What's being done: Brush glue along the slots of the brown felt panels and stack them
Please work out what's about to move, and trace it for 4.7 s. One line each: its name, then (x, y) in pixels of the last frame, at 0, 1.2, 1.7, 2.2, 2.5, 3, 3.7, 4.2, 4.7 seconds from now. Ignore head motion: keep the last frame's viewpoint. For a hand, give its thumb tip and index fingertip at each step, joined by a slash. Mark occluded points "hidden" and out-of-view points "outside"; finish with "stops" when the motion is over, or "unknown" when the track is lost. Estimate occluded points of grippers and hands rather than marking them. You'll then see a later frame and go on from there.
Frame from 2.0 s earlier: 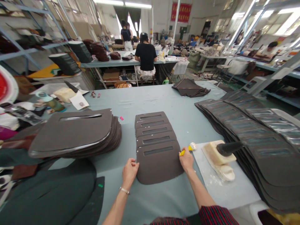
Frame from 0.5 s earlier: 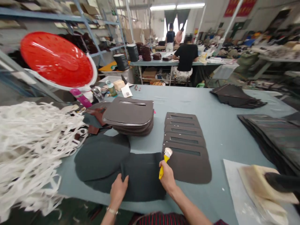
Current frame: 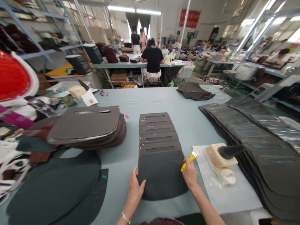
yellow glue brush: (189, 161) (246, 185) (176, 165) (88, 140) (23, 121) (74, 100) (70, 123) (90, 132) (79, 113)
dark green fabric piece: (162, 175) hidden outside stops
right hand: (187, 168)/(183, 162) (246, 183)/(243, 183) unknown

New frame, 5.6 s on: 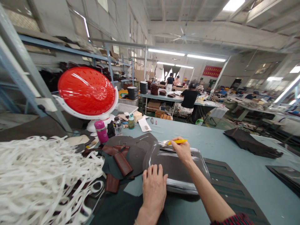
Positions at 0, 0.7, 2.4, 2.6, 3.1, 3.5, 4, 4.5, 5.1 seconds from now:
yellow glue brush: (173, 142) (195, 149) outside outside outside outside outside outside outside
brown slotted felt panel: (174, 165) (174, 165) outside outside outside outside outside outside outside
left hand: (164, 174)/(162, 165) (163, 174)/(163, 165) outside outside outside outside outside outside outside
right hand: (173, 143)/(172, 143) (194, 148)/(193, 150) outside outside outside outside outside outside outside

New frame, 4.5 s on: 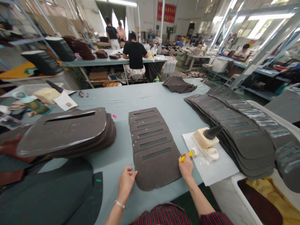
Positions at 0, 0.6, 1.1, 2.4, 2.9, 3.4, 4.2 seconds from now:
yellow glue brush: (187, 156) (187, 153) (175, 155) (189, 165) (188, 165) (141, 146) (39, 106)
brown slotted felt panel: (157, 166) (158, 165) (152, 148) stops
dark green fabric piece: (47, 194) (47, 194) (43, 208) (161, 182) (163, 178) hidden hidden
left hand: (135, 171)/(131, 169) (135, 171)/(132, 169) (79, 197)/(79, 195) (143, 195)/(133, 181) (141, 194)/(141, 185) (57, 164)/(62, 154) (47, 148)/(45, 140)
right hand: (182, 157)/(183, 156) (182, 158)/(182, 155) (168, 160)/(169, 157) (189, 175)/(183, 167) (185, 171)/(182, 166) unknown

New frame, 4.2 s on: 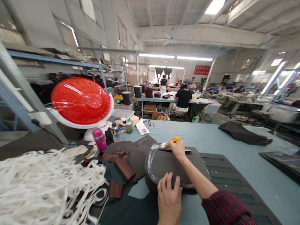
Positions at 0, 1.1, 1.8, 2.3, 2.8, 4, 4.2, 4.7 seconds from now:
yellow glue brush: (170, 142) (223, 186) (223, 176) (210, 160) (226, 175) outside outside outside
brown slotted felt panel: (173, 165) (173, 165) (173, 165) (173, 165) (178, 163) outside outside outside
left hand: (180, 187)/(179, 177) (177, 180)/(177, 171) (168, 168)/(166, 164) (165, 169)/(166, 164) (187, 163)/(187, 162) outside outside outside
right hand: (172, 142)/(170, 143) (217, 182)/(216, 185) (215, 171)/(215, 172) (207, 158)/(205, 159) (216, 171)/(214, 170) outside outside outside

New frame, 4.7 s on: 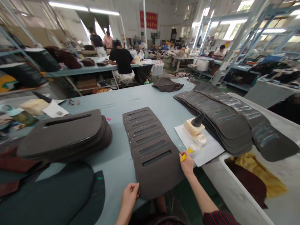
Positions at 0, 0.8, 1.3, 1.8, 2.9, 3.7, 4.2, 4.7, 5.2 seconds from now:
yellow glue brush: (186, 154) (184, 151) (183, 150) (184, 150) (211, 142) (150, 163) (152, 163) (147, 154) (171, 142)
left hand: (140, 182)/(138, 188) (138, 184)/(139, 187) (139, 184)/(139, 186) (140, 183)/(137, 184) (143, 179)/(139, 172) (142, 178)/(139, 170) (142, 177)/(138, 170) (140, 173)/(139, 165) (141, 173)/(139, 164)
right hand: (181, 154)/(182, 155) (179, 153)/(180, 152) (179, 153)/(180, 152) (179, 153)/(179, 151) (212, 141)/(210, 141) (153, 162)/(152, 163) (152, 162)/(152, 163) (145, 155)/(144, 155) (170, 142)/(171, 143)

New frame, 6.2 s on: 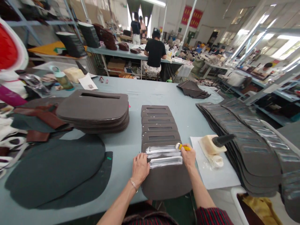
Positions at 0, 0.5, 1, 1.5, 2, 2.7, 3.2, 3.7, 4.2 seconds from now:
yellow glue brush: (183, 147) (171, 136) (179, 135) (182, 136) (159, 140) (183, 141) (161, 145) (152, 151) (185, 149)
left hand: (148, 162)/(149, 157) (148, 150)/(149, 144) (149, 150)/(150, 143) (149, 149)/(150, 143) (148, 153)/(150, 149) (148, 152)/(150, 149) (144, 156)/(147, 154) (147, 162)/(149, 157) (147, 161)/(149, 156)
right hand: (183, 146)/(182, 147) (172, 136)/(171, 136) (175, 134)/(174, 135) (184, 135)/(183, 136) (161, 141)/(160, 141) (181, 140)/(180, 141) (162, 146)/(161, 147) (158, 150)/(156, 151) (184, 148)/(183, 149)

